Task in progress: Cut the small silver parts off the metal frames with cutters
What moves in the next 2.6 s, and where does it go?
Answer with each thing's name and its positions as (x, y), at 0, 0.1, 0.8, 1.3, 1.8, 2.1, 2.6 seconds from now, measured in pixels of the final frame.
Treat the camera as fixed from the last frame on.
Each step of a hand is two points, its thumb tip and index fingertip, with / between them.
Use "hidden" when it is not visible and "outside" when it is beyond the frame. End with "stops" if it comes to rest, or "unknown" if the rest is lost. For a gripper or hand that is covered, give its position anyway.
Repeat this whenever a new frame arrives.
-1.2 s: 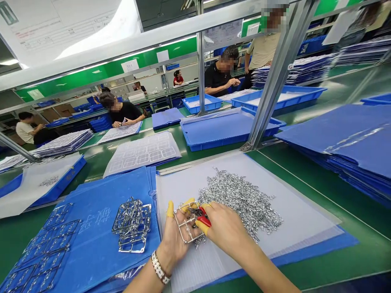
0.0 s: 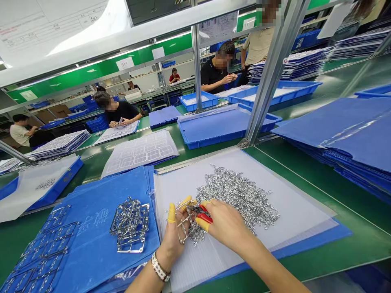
red-handled cutters: (202, 213) (203, 214) (209, 217) (205, 215) (200, 222) stops
silver metal frame: (188, 222) (188, 223) (190, 226) (189, 226) (182, 219) (184, 220) (179, 217)
left hand: (174, 201)/(190, 196) (174, 201)/(191, 197) (177, 201)/(198, 204) (176, 200)/(194, 201) (166, 200)/(183, 193) (170, 203)/(182, 194) (165, 201)/(180, 193)
right hand: (200, 216)/(205, 215) (201, 216)/(205, 215) (205, 220)/(210, 219) (205, 217)/(207, 213) (199, 225)/(202, 219) stops

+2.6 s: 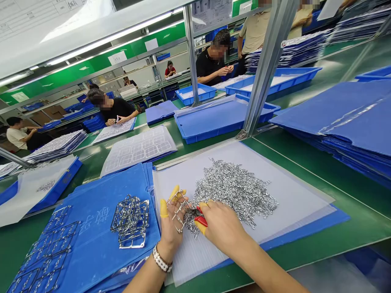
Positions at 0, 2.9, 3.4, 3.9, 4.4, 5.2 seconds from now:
red-handled cutters: (199, 216) (207, 222) (208, 222) (210, 222) (201, 218) (195, 214)
silver metal frame: (179, 212) hidden hidden hidden (120, 219) (120, 219)
silver metal frame: (64, 236) hidden hidden (109, 213) (183, 212) (184, 214)
right hand: (201, 218)/(202, 214) (201, 234)/(204, 212) unknown

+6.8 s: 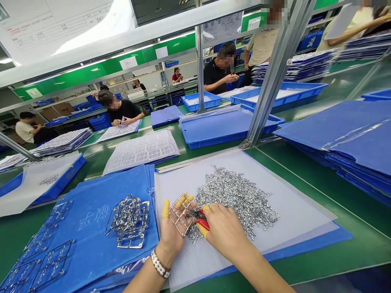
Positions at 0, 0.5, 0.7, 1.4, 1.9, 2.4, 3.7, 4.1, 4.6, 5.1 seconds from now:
red-handled cutters: (201, 219) (199, 225) (194, 227) (197, 225) (204, 209) (184, 234) (196, 219) (196, 220) (198, 217) (201, 211)
silver metal frame: (183, 214) (179, 212) (179, 212) (178, 210) (186, 206) (189, 209) (186, 217) stops
left hand: (170, 198)/(186, 194) (166, 197)/(181, 192) (165, 198)/(181, 193) (164, 199)/(178, 192) (177, 206)/(174, 188) (177, 197)/(191, 191) (175, 199)/(188, 193) (176, 200)/(188, 193) (175, 199)/(190, 195) (176, 200)/(192, 198)
right hand: (203, 219)/(205, 215) (202, 224)/(201, 218) (197, 226)/(196, 219) (200, 225)/(197, 218) (195, 210)/(193, 204) (192, 233)/(184, 228) (192, 222)/(194, 214) (193, 221)/(195, 213) (199, 217)/(197, 204) (200, 212)/(203, 208)

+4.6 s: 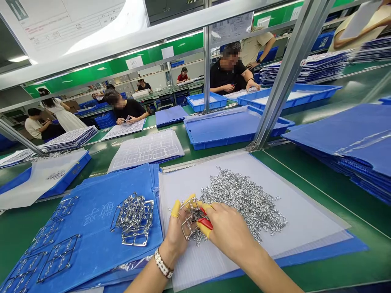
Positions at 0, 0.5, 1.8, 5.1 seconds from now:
red-handled cutters: (203, 218) (206, 213) (204, 220) (216, 229)
right hand: (204, 219)/(202, 206) (205, 213)/(208, 210) (207, 220)/(208, 216) (216, 229)/(207, 209)

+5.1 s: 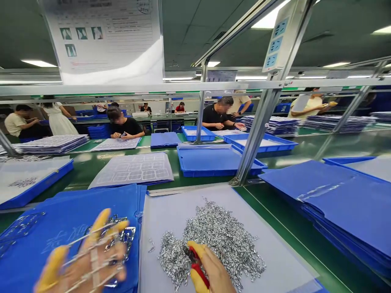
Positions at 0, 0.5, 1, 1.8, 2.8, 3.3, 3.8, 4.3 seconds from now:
red-handled cutters: (197, 265) (185, 270) (180, 269) (177, 268) (181, 249) (182, 249) (184, 249) (185, 251)
silver metal frame: hidden (171, 245) (172, 246) (172, 245) (174, 247) (175, 247) (171, 254) (168, 256)
right hand: (197, 265)/(190, 241) (186, 267)/(181, 246) (179, 263)/(177, 242) (181, 260)/(177, 247) (186, 244)/(181, 234) (186, 243)/(182, 232) (189, 245)/(182, 233) (186, 248)/(182, 234)

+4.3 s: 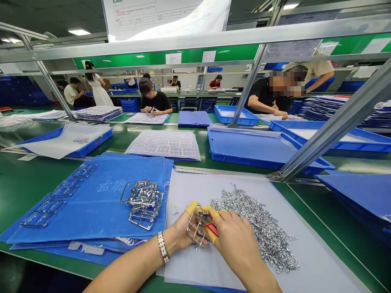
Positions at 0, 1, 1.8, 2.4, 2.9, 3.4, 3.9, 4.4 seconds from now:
red-handled cutters: (211, 225) (216, 232) (216, 242) (209, 240) (222, 226) (224, 227) (195, 238) (201, 228)
silver metal frame: (199, 226) (200, 224) (199, 220) (198, 220) (203, 214) (208, 207) (194, 212) (193, 217)
left hand: (196, 200)/(211, 216) (198, 201)/(215, 216) (195, 198)/(212, 209) (194, 198)/(210, 207) (207, 219)/(203, 197) (212, 229)/(199, 190) (196, 199)/(203, 193) (196, 201)/(201, 196)
right hand: (212, 223)/(209, 211) (224, 230)/(219, 223) (219, 238)/(219, 226) (219, 239)/(213, 231) (214, 225)/(212, 219) (216, 224)/(214, 213) (198, 236)/(194, 222) (200, 228)/(201, 218)

